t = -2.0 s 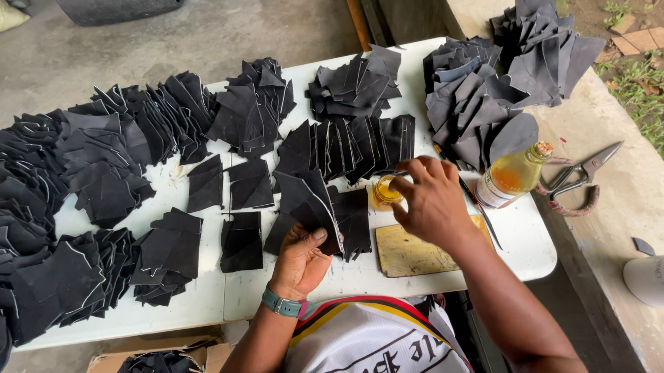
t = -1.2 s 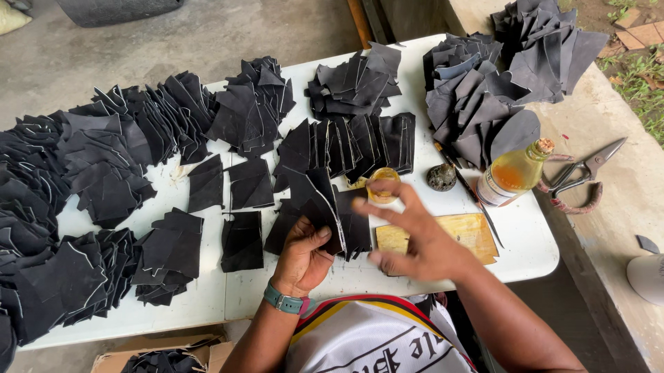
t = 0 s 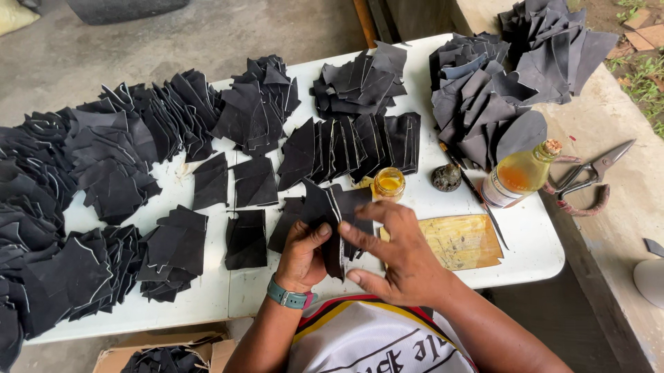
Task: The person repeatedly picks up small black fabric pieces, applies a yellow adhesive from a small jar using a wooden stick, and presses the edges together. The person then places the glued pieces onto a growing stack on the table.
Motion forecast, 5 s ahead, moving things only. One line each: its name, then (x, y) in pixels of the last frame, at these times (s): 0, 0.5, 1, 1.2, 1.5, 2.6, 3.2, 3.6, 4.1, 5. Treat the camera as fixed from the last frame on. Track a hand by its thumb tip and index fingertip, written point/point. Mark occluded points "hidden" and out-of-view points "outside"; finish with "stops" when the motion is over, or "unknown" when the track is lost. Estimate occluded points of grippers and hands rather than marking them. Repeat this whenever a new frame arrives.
bunch of black fabric pieces: (326, 223) (330, 230) (328, 232) (321, 232) (324, 233) (331, 235) (327, 231) (326, 233) (248, 257) (253, 297)
left hand: (327, 225)/(335, 218) (329, 229)/(335, 214) (322, 218)/(330, 226) (316, 219)/(322, 226) (323, 219)/(330, 220) (328, 219)/(338, 214) (324, 214)/(331, 214) (320, 214)/(332, 212) (241, 244)/(248, 236) (257, 292)/(260, 276)
right hand: (357, 277)/(349, 232) (357, 265)/(355, 224) (359, 260)/(356, 221) (390, 210)/(390, 179) (379, 215)/(385, 190) (367, 256)/(355, 220) (361, 276)/(347, 241) (350, 286)/(339, 249) (355, 255)/(356, 194) (314, 242)/(309, 195)

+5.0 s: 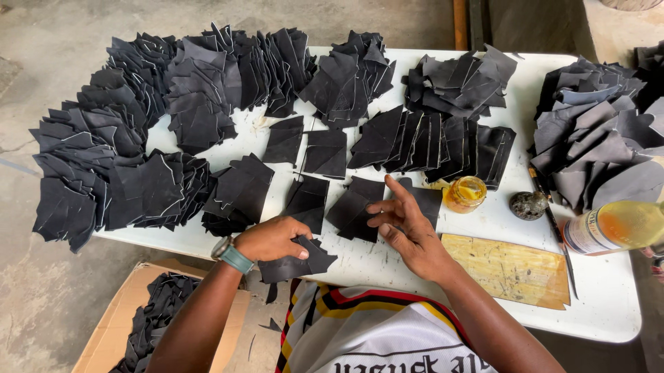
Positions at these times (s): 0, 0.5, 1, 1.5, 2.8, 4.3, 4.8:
bunch of black fabric pieces: (296, 261) (300, 261) (322, 257) stops
black fabric piece: (325, 153) (325, 153) (328, 156) (330, 161) (368, 136) (371, 134) hidden
black fabric piece: (284, 140) (284, 140) (284, 140) (284, 140) (284, 140) (317, 130) (367, 134)
left hand: (306, 257)/(309, 243) (307, 255)/(299, 227) (329, 155)/(325, 131) (329, 159)/(324, 132) (366, 124)/(368, 107) (315, 122)/(313, 109) (370, 127)/(362, 113)
right hand: (382, 227)/(389, 179) (387, 231)/(393, 186) (398, 167)/(399, 138) (392, 125)/(396, 121) (425, 140)/(431, 123) (399, 130)/(407, 125) (408, 131)/(411, 120)

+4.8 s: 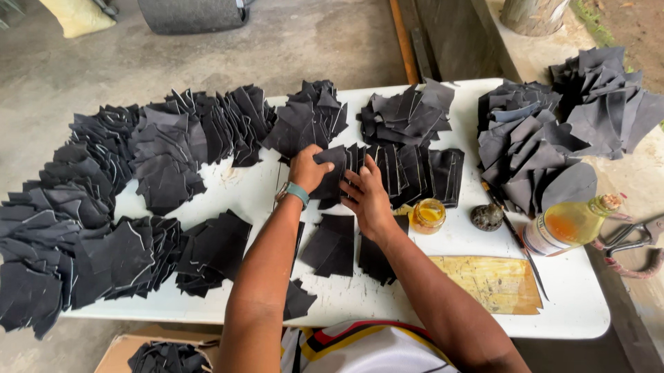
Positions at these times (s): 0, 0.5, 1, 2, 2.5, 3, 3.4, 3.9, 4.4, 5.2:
black fabric piece: (375, 259) (375, 259) (375, 259) (379, 262) (346, 248) (313, 181) (304, 178) (316, 172) (316, 172) hidden
black fabric piece: (330, 246) (330, 246) (330, 246) (330, 246) (330, 246) (330, 246) (330, 246) (330, 246) (338, 253) (310, 176)
left hand: (333, 165)/(324, 153) (263, 228)/(261, 218) (336, 264)/(336, 242) (387, 248)/(376, 224) (345, 228)/(352, 212) (303, 160)/(304, 148) (307, 161)/(309, 151) (320, 183)/(312, 171) (338, 237)/(322, 218) (310, 163)/(299, 152)
right hand: (363, 167)/(368, 155) (376, 197)/(368, 180) (409, 226)/(401, 197) (429, 261)/(428, 229) (445, 253)/(440, 223) (427, 248)/(424, 221) (418, 247)/(416, 220) (402, 242)/(404, 215) (381, 226)/(378, 210) (338, 174)/(345, 158)

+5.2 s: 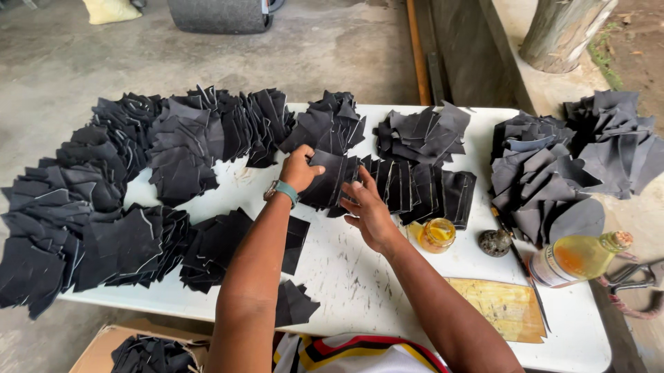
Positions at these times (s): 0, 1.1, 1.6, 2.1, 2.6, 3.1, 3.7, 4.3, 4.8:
bunch of black fabric pieces: (294, 305) (294, 305) (303, 301) (311, 317) (344, 267) (387, 277) stops
small jar of yellow adhesive: (437, 235) (437, 235) (437, 235) (437, 235) (437, 235) (444, 233) (444, 269) (432, 269) (438, 283)
dark crusty jar lid: (494, 242) (494, 242) (494, 242) (494, 242) (494, 242) (495, 236) (474, 260) (466, 257) (440, 255)
left hand: (322, 170)/(312, 158) (305, 325)/(300, 268) (301, 312)/(285, 276) (304, 320)/(287, 300) (333, 278)/(318, 258) (456, 259)/(433, 221) (452, 288)/(448, 262) (451, 283)/(435, 251) (453, 281)/(434, 222)
right hand: (356, 182)/(361, 168) (408, 271)/(404, 245) (407, 273)/(405, 247) (408, 273)/(407, 247) (436, 276)/(440, 249) (484, 243)/(506, 216) (473, 283)/(475, 250) (463, 282)/(461, 237) (454, 274)/(445, 237)

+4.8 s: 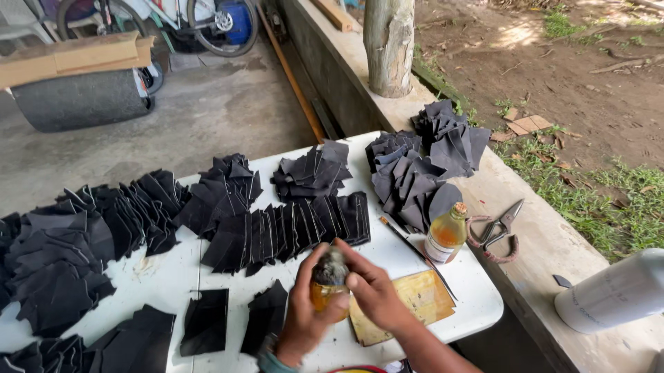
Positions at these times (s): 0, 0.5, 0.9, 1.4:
small jar of yellow adhesive: (329, 294) (309, 339) (305, 293) (299, 287)
dark crusty jar lid: (331, 268) (330, 308) (297, 261) (297, 253)
left hand: (338, 289)/(317, 242) (299, 291)/(333, 271) (295, 279)/(285, 245) (293, 266)/(285, 238)
right hand: (343, 281)/(331, 252) (328, 340)/(341, 322) (321, 276)/(315, 259) (318, 305)/(324, 274)

